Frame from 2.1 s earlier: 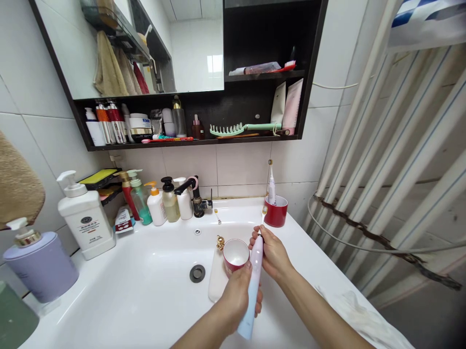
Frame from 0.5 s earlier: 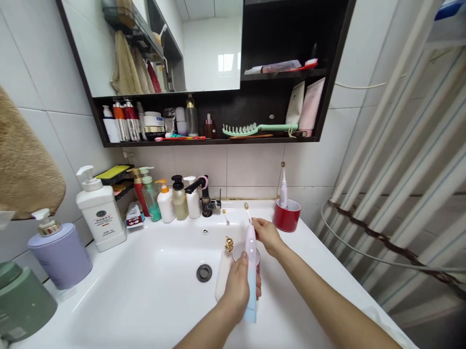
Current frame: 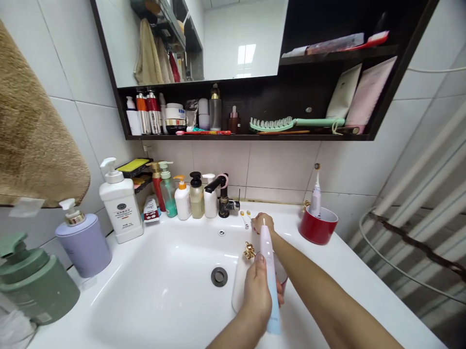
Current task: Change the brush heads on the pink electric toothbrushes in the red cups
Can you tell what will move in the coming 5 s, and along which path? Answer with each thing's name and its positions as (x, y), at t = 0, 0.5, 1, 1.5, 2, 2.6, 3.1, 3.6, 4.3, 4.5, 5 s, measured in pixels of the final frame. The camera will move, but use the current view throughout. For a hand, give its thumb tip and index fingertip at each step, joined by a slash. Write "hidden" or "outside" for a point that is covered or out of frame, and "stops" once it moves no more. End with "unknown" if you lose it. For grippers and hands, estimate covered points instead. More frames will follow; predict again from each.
pink and blue electric toothbrush handle: (269, 276) (271, 277) (302, 319) (302, 320) (300, 316) (301, 313) (285, 289) (277, 259) (290, 200) (287, 198) (284, 198)
red cup with gold ornament: (280, 281) (280, 281) (280, 281) (280, 281) (280, 281) (280, 281) (280, 281) (279, 290) (288, 223) (287, 222) (283, 220)
white brush head with yellow bristles: (244, 218) (245, 215) (327, 234) (330, 235) (318, 232) (319, 231) (295, 212) (277, 210) (293, 172) (289, 171) (287, 170)
left hand: (257, 250)/(275, 270) (260, 250)/(277, 269) (297, 285)/(309, 319) (295, 281)/(310, 318) (290, 280)/(308, 313) (299, 284)/(307, 310) (280, 265)/(291, 283) (273, 294)/(278, 288) (287, 223)/(288, 219) (287, 220)/(287, 215) (286, 207)/(264, 183)
right hand: (254, 215)/(254, 214) (249, 214)/(249, 213) (318, 239)/(322, 247) (320, 238)/(321, 247) (311, 241)/(307, 250) (309, 240)/(305, 251) (290, 257)/(288, 262) (275, 245)/(270, 244) (285, 196)/(285, 196) (284, 195)/(283, 193) (315, 205)/(328, 180)

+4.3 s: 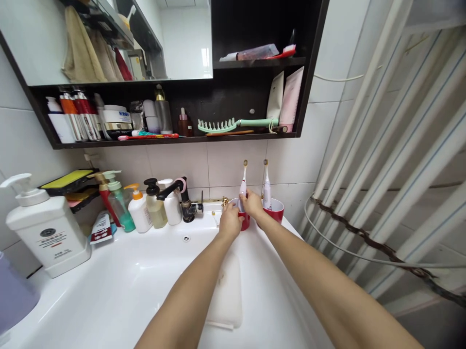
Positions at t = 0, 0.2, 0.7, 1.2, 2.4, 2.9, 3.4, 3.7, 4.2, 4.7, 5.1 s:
pink patterned electric toothbrush handle: (267, 193) (267, 193) (267, 193) (267, 193) (251, 235) (225, 258) (216, 245) (224, 273) (218, 329) (214, 323) (210, 322)
red cup with gold ornament: (273, 211) (273, 211) (273, 211) (273, 211) (243, 264) (225, 294) (225, 295) (223, 290) stops
white brush head with grayish bristles: (266, 168) (266, 168) (266, 168) (266, 168) (258, 192) (224, 214) (211, 223) (181, 205) (168, 258) (168, 255) (165, 256)
left hand: (242, 218)/(242, 214) (242, 216)/(242, 211) (226, 206)/(209, 184) (201, 208)/(224, 235) (234, 262)/(227, 247) (220, 271)/(216, 248) (218, 253)/(215, 242) (206, 264)/(203, 255) (174, 286)/(183, 282) (174, 282)/(179, 281) (168, 279)/(173, 281)
right hand: (240, 193)/(240, 193) (239, 192)/(239, 190) (249, 201)/(260, 176) (268, 212)/(253, 241) (245, 282)/(245, 275) (223, 313)/(222, 311) (227, 310)/(227, 287) (228, 334)/(230, 285) outside outside outside

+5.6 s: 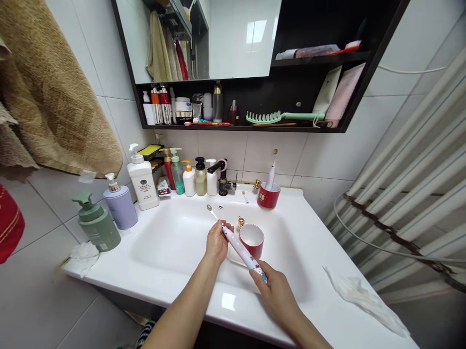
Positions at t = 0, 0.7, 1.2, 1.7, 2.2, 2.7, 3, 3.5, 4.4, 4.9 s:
pink patterned electric toothbrush handle: (244, 254) (244, 256) (250, 259) (277, 241) (280, 238) (282, 237) (276, 240) (261, 251) (258, 248) (258, 248)
white brush head with beige bristles: (245, 196) (245, 196) (245, 196) (245, 196) (245, 196) (250, 193) (240, 197) (226, 210) (222, 208) (225, 205)
white brush head with grayish bristles: (213, 212) (213, 213) (207, 214) (234, 198) (239, 194) stops
left hand: (222, 220)/(224, 222) (221, 221)/(224, 224) (217, 220)/(220, 221) (240, 205)/(238, 207) (242, 197)/(238, 197) (251, 199)/(250, 196) (246, 205)/(244, 205) (235, 211)/(234, 217) (234, 211)/(232, 218) (235, 213)/(239, 217)
right hand: (253, 269)/(248, 269) (253, 272)/(249, 270) (259, 273)/(255, 275) (285, 256)/(279, 257) (287, 250)/(279, 249) (289, 251)/(282, 249) (285, 255)/(277, 252) (269, 265)/(262, 260) (265, 260)/(260, 256) (265, 259)/(258, 253)

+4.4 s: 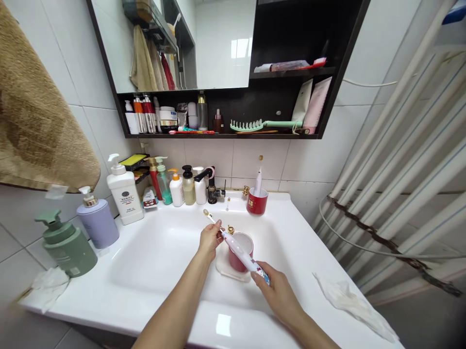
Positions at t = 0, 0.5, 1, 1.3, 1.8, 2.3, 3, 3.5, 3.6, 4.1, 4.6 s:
pink patterned electric toothbrush handle: (246, 259) (246, 258) (245, 258) (246, 258) (246, 257) (247, 254) (250, 247) (245, 221) (245, 225) (280, 208) (287, 187)
red cup with gold ornament: (241, 252) (241, 252) (241, 252) (241, 252) (241, 252) (241, 252) (241, 252) (243, 255) (243, 255) (276, 233) (285, 211)
white brush head with beige bristles: (210, 217) (212, 215) (213, 215) (214, 215) (216, 216) (218, 212) (233, 202) (242, 184) (246, 190) (286, 179) (290, 164)
left hand: (221, 220)/(219, 228) (222, 222)/(226, 226) (222, 223)/(227, 228) (224, 224)/(228, 228) (226, 225)/(230, 229) (226, 223)/(230, 227) (242, 214)/(246, 218) (237, 263)/(239, 250) (239, 265)/(241, 256) (275, 236)/(277, 233) (284, 210)/(285, 207)
right hand: (253, 272)/(249, 267) (253, 271)/(246, 264) (252, 270)/(247, 262) (253, 271)/(248, 263) (253, 272)/(249, 263) (253, 269)/(248, 260) (253, 263)/(246, 258) (243, 221)/(242, 218) (243, 227)/(242, 224) (277, 212)/(273, 212) (284, 192)/(283, 193)

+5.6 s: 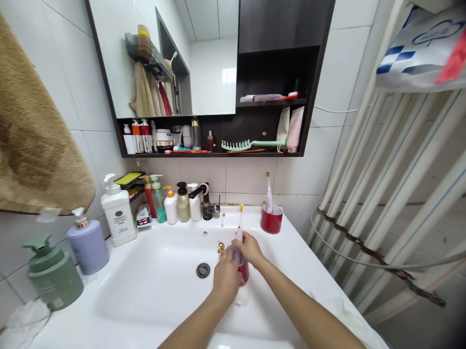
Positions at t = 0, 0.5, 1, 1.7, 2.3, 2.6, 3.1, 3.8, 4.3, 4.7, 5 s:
pink and blue electric toothbrush handle: (238, 246) (260, 250) (240, 293) (228, 285) (227, 286) (235, 280) (254, 264) (249, 267) (233, 290) stops
white brush head with yellow bristles: (241, 214) (240, 191) (205, 237) (197, 233) (196, 235) (199, 235) (231, 215) (229, 218) stops
white brush head with grayish bristles: (224, 218) (224, 218) (224, 218) (224, 218) (224, 218) (224, 218) (224, 218) (220, 219) (205, 234) stops
left hand: (236, 275)/(242, 265) (234, 270)/(237, 257) (215, 250)/(217, 251) (206, 245)/(206, 245) (201, 245)/(202, 244) (204, 245)/(206, 245) (230, 223)/(230, 223) (221, 226)/(219, 226) (210, 238)/(209, 241) stops
right hand: (234, 240)/(235, 237) (250, 224)/(242, 222) (227, 278)/(225, 282) (223, 281)/(219, 285) (222, 283)/(223, 293) (230, 272)/(229, 284) (251, 255)/(245, 260) (249, 259)/(241, 259) (228, 284)/(227, 294) (231, 280)/(229, 291) (231, 280)/(230, 291)

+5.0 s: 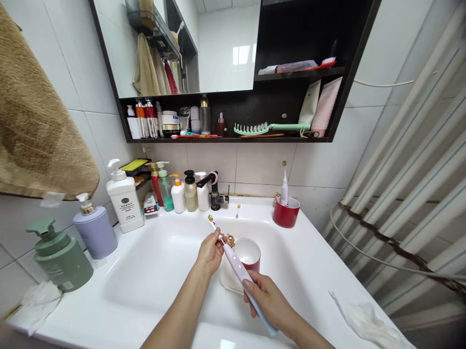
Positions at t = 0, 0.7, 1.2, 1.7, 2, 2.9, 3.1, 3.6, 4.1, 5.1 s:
pink and blue electric toothbrush handle: (248, 286) (248, 286) (249, 284) (253, 289) (258, 278) (259, 206) (263, 191) (262, 188) (273, 188) (273, 188)
red cup with gold ornament: (248, 256) (248, 256) (248, 256) (248, 256) (248, 256) (260, 225) (262, 212) (263, 206) (280, 213) (280, 213)
white brush head with grayish bristles: (213, 224) (216, 223) (220, 224) (225, 223) (237, 213) (260, 177) (267, 168) (267, 165) (279, 165) (279, 165)
left hand: (220, 229)/(218, 234) (224, 230)/(223, 236) (229, 233)/(228, 238) (234, 233)/(234, 238) (236, 234)/(238, 234) (259, 228)/(258, 226) (262, 215)/(261, 213) (260, 209)/(259, 198) (265, 203)/(252, 183) (260, 180)/(277, 216)
right hand: (243, 278)/(242, 288) (244, 278)/(243, 290) (245, 278)/(239, 277) (247, 275)/(243, 282) (256, 254)/(250, 264) (257, 206)/(255, 206) (260, 196)/(259, 196) (260, 191)/(261, 188) (274, 204)/(278, 186) (299, 186)/(290, 217)

